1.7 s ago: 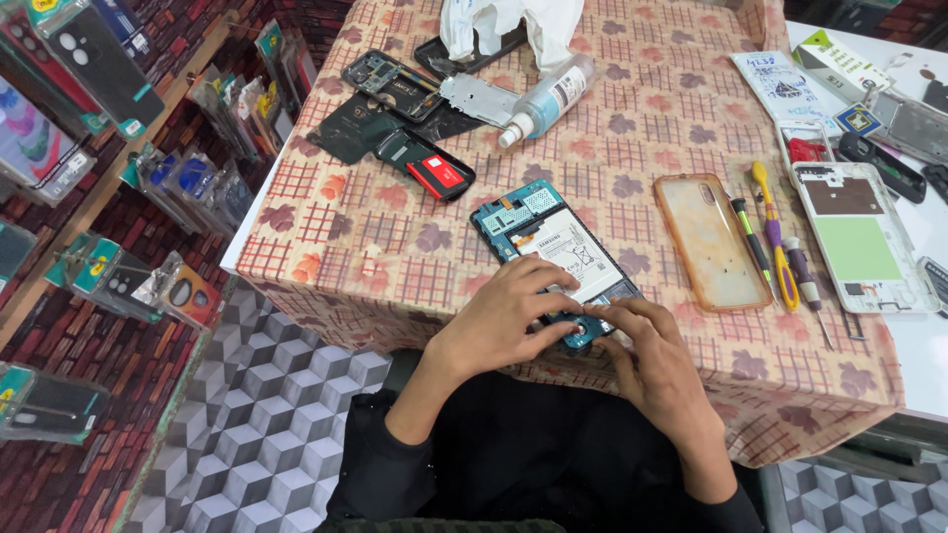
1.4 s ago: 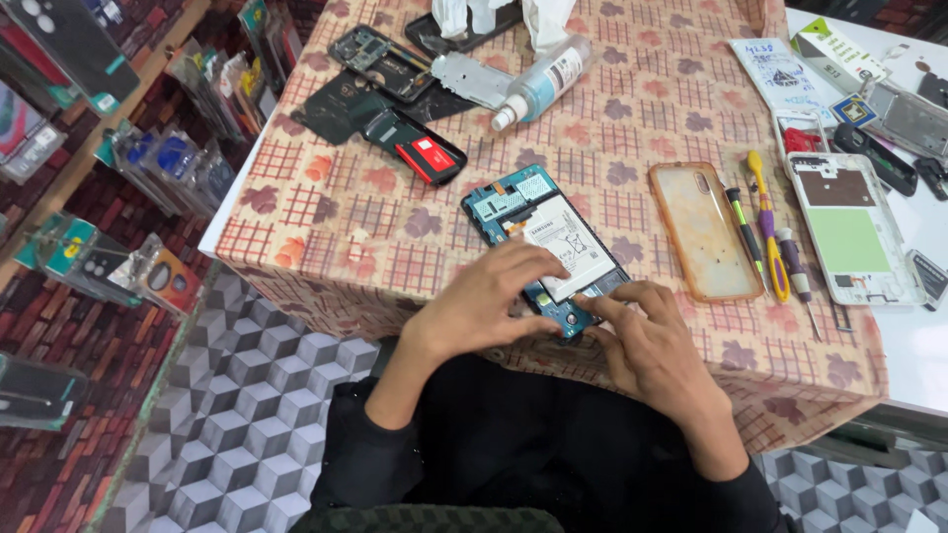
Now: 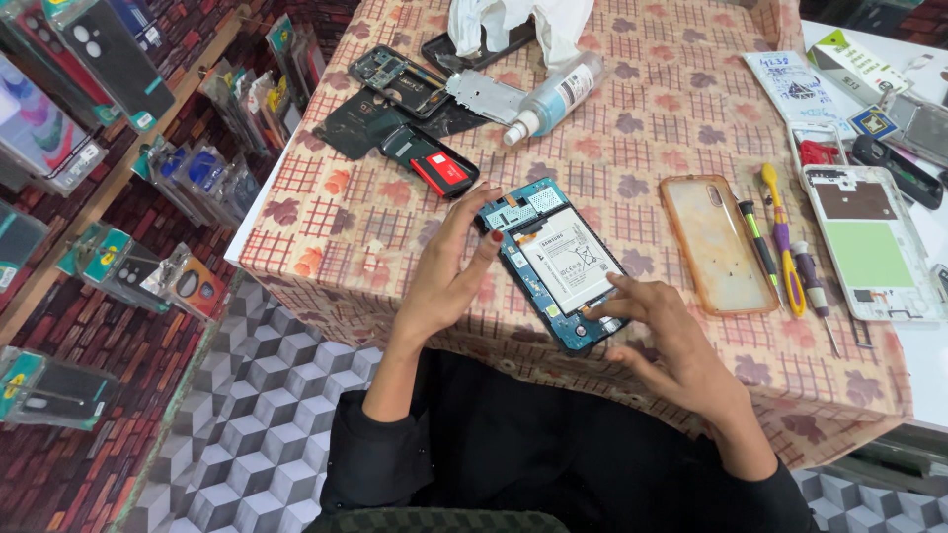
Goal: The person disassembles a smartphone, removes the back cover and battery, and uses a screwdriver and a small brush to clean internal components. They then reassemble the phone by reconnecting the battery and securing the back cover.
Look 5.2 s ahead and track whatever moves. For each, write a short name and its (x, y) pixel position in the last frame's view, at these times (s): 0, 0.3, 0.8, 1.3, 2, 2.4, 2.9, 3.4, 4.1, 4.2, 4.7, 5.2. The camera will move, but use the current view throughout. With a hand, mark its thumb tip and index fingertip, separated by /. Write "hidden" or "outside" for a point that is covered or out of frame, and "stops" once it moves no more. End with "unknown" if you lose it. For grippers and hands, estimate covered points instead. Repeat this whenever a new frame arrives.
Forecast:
green and black screwdriver: (760, 247) (760, 247) (760, 247) (760, 247) (760, 247) (760, 227) (793, 183) (826, 184) (792, 203) (791, 203) (788, 202) (805, 200)
left hand: (499, 233)/(494, 193) (479, 221)/(473, 180) (537, 284)/(496, 187) (505, 295)/(487, 216) (564, 334)/(553, 253) (572, 343)/(586, 310) (568, 333)/(581, 317) (572, 334)/(591, 322) (565, 333)/(584, 326) stops
right hand: (606, 354)/(614, 284) (604, 359)/(623, 277) (636, 360)/(641, 334) (851, 254)/(846, 241) (765, 252)/(776, 249) (749, 243)/(768, 231) (783, 210)/(800, 191) (788, 200)/(798, 181) (748, 219)/(746, 203) (747, 219)/(745, 202) (746, 217)/(745, 200) (766, 210)/(779, 173)

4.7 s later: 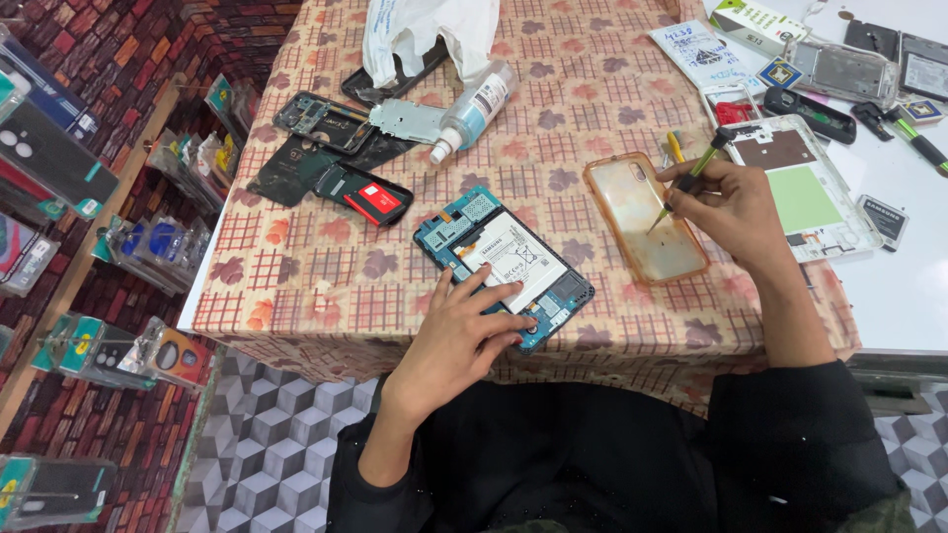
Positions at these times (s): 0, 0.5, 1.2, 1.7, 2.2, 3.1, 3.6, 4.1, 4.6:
green and black screwdriver: (693, 175) (703, 171) (726, 196) (717, 212) (706, 214) (698, 225) (631, 268) (617, 270) (597, 268)
left hand: (516, 339)/(531, 328) (517, 339)/(529, 327) (520, 325)/(542, 317) (523, 329)/(543, 319) (524, 328)/(539, 318) (533, 324)/(544, 301) (529, 331)/(558, 294) stops
right hand: (668, 193)/(665, 177) (682, 184)/(687, 146) (719, 207)/(809, 159) (721, 217)/(786, 173) (710, 213)/(771, 172) (698, 236)/(782, 202) (637, 273)/(708, 241) (625, 279)/(691, 234) (612, 280)/(655, 231)

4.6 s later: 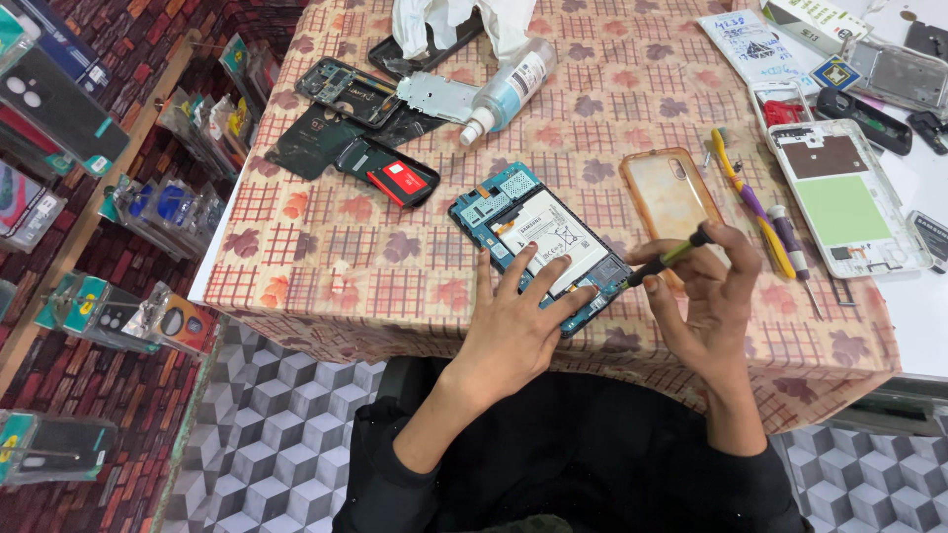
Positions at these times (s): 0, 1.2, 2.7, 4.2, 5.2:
green and black screwdriver: (656, 265) (632, 264) (661, 286) (649, 272) (671, 275)
left hand: (555, 330)/(591, 289) (558, 328)/(591, 289) (560, 326)/(590, 289) (603, 308)/(604, 282) (601, 302)/(606, 295)
right hand: (649, 278)/(706, 230) (619, 280)/(666, 233) (643, 295)/(720, 279) (642, 286)/(690, 237) (651, 289)/(723, 249)

